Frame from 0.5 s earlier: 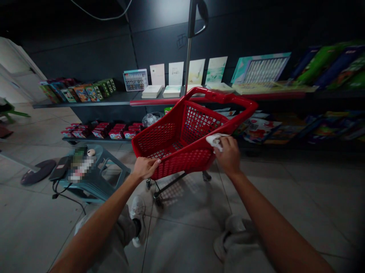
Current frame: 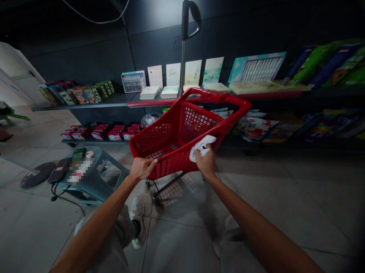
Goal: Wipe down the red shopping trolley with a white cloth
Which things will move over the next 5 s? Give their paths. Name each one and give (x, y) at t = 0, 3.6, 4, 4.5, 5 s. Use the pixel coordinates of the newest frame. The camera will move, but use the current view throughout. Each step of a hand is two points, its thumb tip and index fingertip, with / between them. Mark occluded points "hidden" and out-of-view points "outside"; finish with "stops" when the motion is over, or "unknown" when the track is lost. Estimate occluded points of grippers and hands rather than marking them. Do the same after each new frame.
white cloth: (201, 146) hidden (193, 167) (221, 134) (214, 135)
left hand: (156, 160)/(150, 169) (166, 156)/(159, 162) (166, 156)/(158, 163) (161, 156)/(155, 165) (154, 157)/(150, 164)

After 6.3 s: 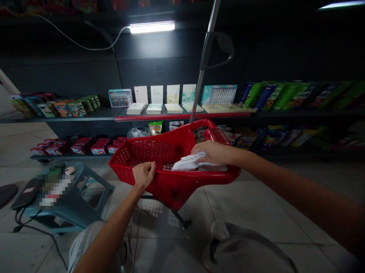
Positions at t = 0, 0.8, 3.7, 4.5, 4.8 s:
red shopping trolley: (171, 162) (161, 161) (161, 156) (159, 156) (158, 155)
white cloth: (190, 162) (190, 120) (181, 172) (185, 151) (190, 135)
left hand: (154, 162)/(152, 173) (144, 163)/(145, 166) (162, 163)/(158, 172) (158, 160)/(152, 168) (151, 161)/(144, 167)
right hand: (197, 161)/(191, 160) (197, 118)/(192, 114) (175, 177)/(174, 177) (196, 155)/(188, 151) (199, 136)/(193, 131)

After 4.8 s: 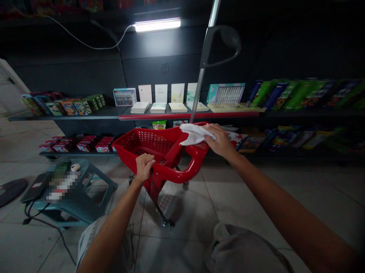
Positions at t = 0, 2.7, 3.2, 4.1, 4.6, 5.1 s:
red shopping trolley: (161, 154) (149, 156) (152, 157) (158, 153) (162, 150) (163, 149)
white cloth: (195, 134) hidden (187, 157) (172, 151) (143, 171) (153, 174)
left hand: (154, 160)/(148, 166) (142, 156)/(134, 157) (119, 148)/(116, 154) (135, 143)/(129, 147) (138, 141)/(131, 146) (135, 141)/(130, 144)

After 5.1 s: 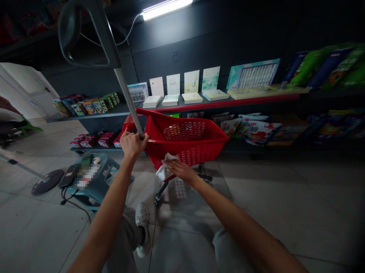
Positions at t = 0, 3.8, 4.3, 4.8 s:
left hand: (146, 134)/(141, 138) (142, 134)/(140, 138) (141, 133)/(138, 139) (138, 133)/(134, 138)

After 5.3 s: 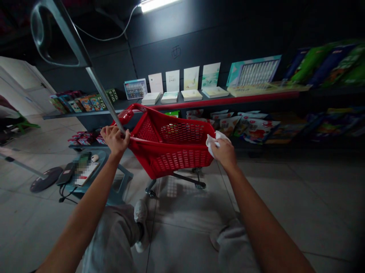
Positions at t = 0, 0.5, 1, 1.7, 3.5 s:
red shopping trolley: (167, 142) (161, 145) (154, 147) (154, 149) (155, 152)
white cloth: (217, 142) (205, 160) (197, 156) (205, 145) hidden
left hand: (128, 131)/(125, 135) (150, 151)/(147, 140) (166, 157)/(164, 162) (161, 159)/(158, 166) (161, 162)/(160, 166)
right hand: (212, 143)/(212, 143) (203, 152)/(205, 154) (197, 151)/(197, 149) (201, 149)/(198, 145) unknown

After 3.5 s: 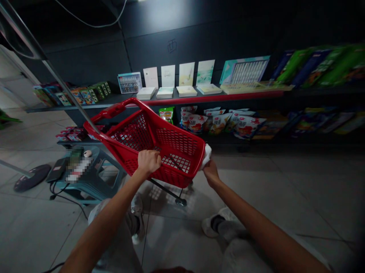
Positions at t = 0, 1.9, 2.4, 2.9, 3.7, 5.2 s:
red shopping trolley: (151, 146) (148, 144) (146, 144) (146, 143) (149, 142) (163, 145)
white cloth: hidden (206, 150) (194, 172) (191, 170) (194, 144) (191, 154)
left hand: (158, 156)/(156, 160) (161, 152)/(160, 156) (158, 150)/(158, 156) (158, 150)/(158, 155) (160, 153)/(160, 158) (147, 153)/(147, 140)

